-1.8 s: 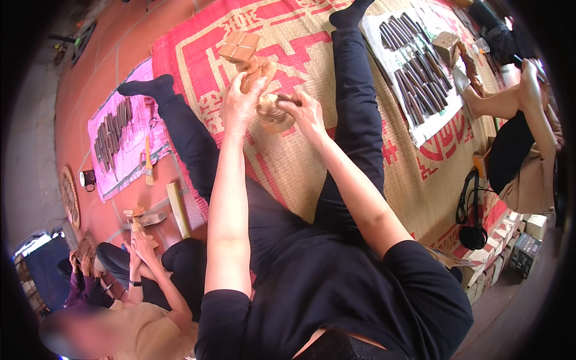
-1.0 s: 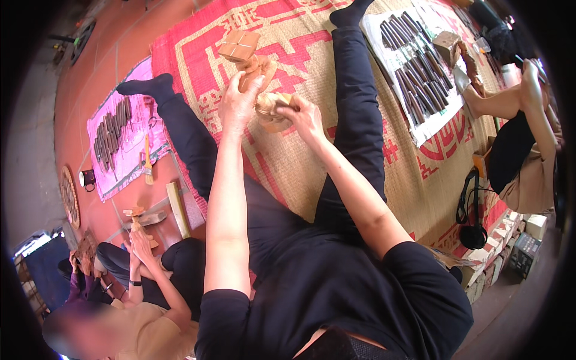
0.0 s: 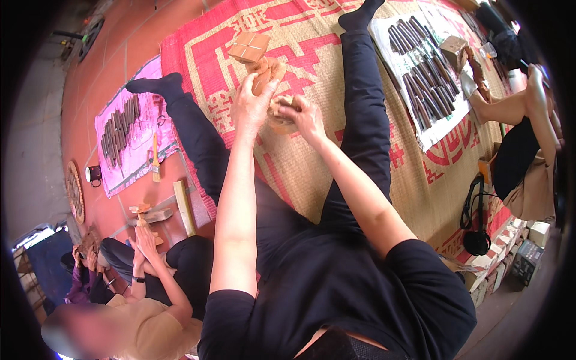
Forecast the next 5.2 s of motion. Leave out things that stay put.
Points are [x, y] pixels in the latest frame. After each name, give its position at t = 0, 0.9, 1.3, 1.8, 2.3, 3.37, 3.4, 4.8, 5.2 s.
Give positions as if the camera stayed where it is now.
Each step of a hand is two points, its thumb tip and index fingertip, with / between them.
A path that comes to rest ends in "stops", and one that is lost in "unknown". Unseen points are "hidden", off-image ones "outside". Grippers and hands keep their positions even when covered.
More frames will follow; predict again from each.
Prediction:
folded dark sandpaper: [288, 103] [292, 104] [285, 104] [306, 95] [282, 115] [303, 100] [303, 98] [279, 107] [281, 94]
right hand: [281, 110]/[291, 111] [284, 109]/[293, 109] [282, 106]/[290, 105] [298, 100]/[307, 101] [280, 119]/[289, 115] [293, 105]/[302, 104] [295, 105]/[304, 103] [276, 111]/[286, 109] [277, 99]/[289, 99]

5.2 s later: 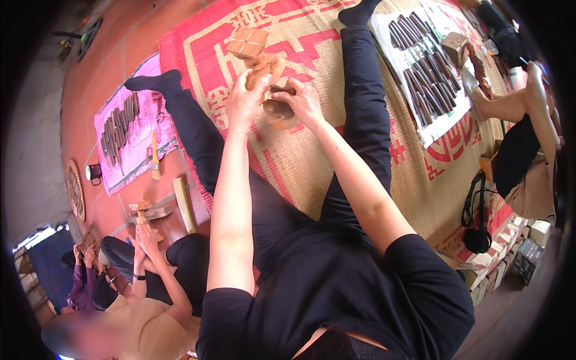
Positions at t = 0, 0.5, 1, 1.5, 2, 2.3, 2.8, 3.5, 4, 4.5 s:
folded dark sandpaper: [281, 89] [283, 100] [292, 117] [293, 108] [283, 110] [301, 104] [299, 100] [296, 105] [302, 100] [299, 96]
right hand: [276, 95]/[288, 95] [278, 104]/[288, 103] [283, 119]/[290, 117] [286, 112]/[293, 112] [276, 115]/[286, 115] [297, 109]/[302, 105] [295, 105]/[306, 105] [292, 109]/[301, 105] [296, 105]/[305, 101] [293, 102]/[304, 99]

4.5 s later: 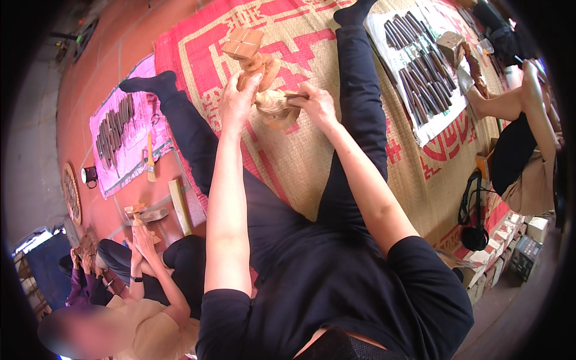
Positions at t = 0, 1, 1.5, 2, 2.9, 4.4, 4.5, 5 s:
folded dark sandpaper: [295, 95] [280, 97] [292, 97] [292, 97] [287, 94] [296, 96] [296, 94] [289, 89]
left hand: [259, 76]/[241, 73] [261, 78]/[241, 73] [266, 79]/[246, 72] [264, 79]/[244, 71] [269, 79]/[248, 71] stops
right hand: [290, 102]/[300, 99] [276, 106]/[288, 104] [288, 104]/[298, 104] [289, 104]/[300, 102] [282, 100]/[294, 98] [290, 102]/[301, 102] [291, 99]/[302, 100] [281, 95]/[293, 95]

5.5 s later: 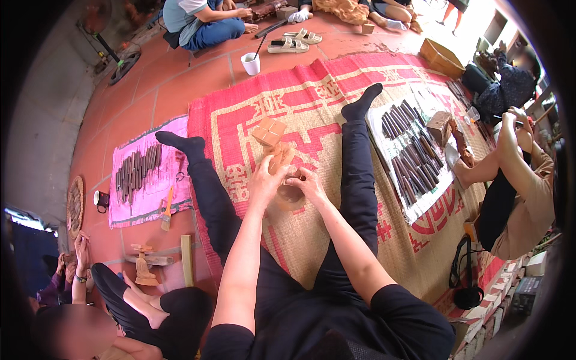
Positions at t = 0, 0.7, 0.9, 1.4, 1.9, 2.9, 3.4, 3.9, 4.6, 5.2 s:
folded dark sandpaper: [293, 175] [306, 178] [288, 174] [298, 179] [302, 178] [305, 173] [309, 183] [311, 188] [317, 182] [296, 188]
right hand: [287, 180]/[297, 182] [298, 182]/[306, 183] [281, 180]/[290, 179] [292, 182]/[300, 183] [297, 183]/[305, 183] [304, 177]/[303, 179] [311, 186]/[307, 183] [316, 188]/[317, 182] [325, 185]/[327, 181] [300, 190]/[297, 186]

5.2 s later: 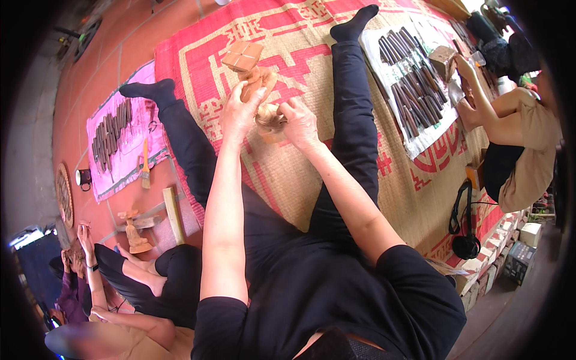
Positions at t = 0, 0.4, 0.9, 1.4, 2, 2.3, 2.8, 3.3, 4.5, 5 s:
folded dark sandpaper: [281, 117] [281, 126] [290, 121] [274, 118] [283, 109] [291, 113] [285, 110] [262, 124] [291, 107] [285, 102]
right hand: [285, 119]/[281, 115] [282, 129]/[278, 119] [287, 122]/[290, 120] [270, 118]/[282, 118] [279, 112]/[291, 110] [283, 118]/[295, 115] [281, 117]/[290, 113] [270, 124]/[280, 118] [285, 116]/[295, 115] [284, 108]/[288, 109]

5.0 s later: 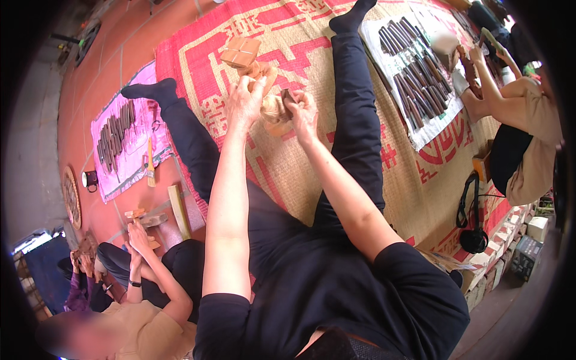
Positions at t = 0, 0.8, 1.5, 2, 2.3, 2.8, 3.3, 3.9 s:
right hand: [286, 102]/[290, 103] [291, 101]/[297, 100] [279, 102]/[284, 104] [291, 102]/[296, 103] [289, 103]/[295, 106] [286, 100]/[291, 100] [271, 96]/[274, 94] [289, 99]/[292, 98]

